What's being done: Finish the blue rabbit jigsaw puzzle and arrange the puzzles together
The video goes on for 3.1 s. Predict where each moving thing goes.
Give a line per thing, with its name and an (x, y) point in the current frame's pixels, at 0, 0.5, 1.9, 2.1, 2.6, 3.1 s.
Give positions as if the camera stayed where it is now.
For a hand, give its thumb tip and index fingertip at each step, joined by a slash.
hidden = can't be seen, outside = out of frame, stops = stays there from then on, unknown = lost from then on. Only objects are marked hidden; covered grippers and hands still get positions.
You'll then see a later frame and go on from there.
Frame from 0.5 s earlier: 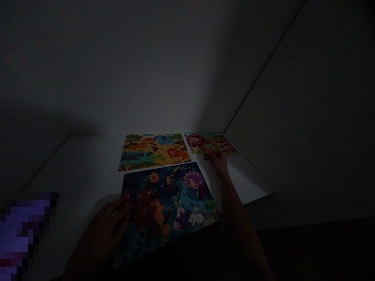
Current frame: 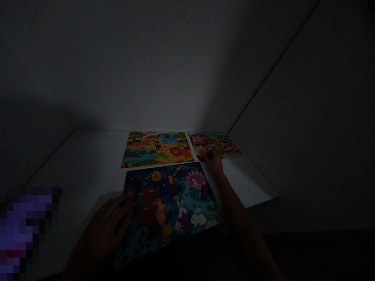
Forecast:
blue rabbit jigsaw puzzle: (169, 206) (169, 206) (172, 205) (182, 200) (211, 189) (230, 183)
right hand: (202, 154)/(204, 154) (203, 153)/(206, 152) (171, 211)/(177, 187) (185, 203)/(189, 184) (218, 191)/(217, 177) (237, 183)/(235, 172)

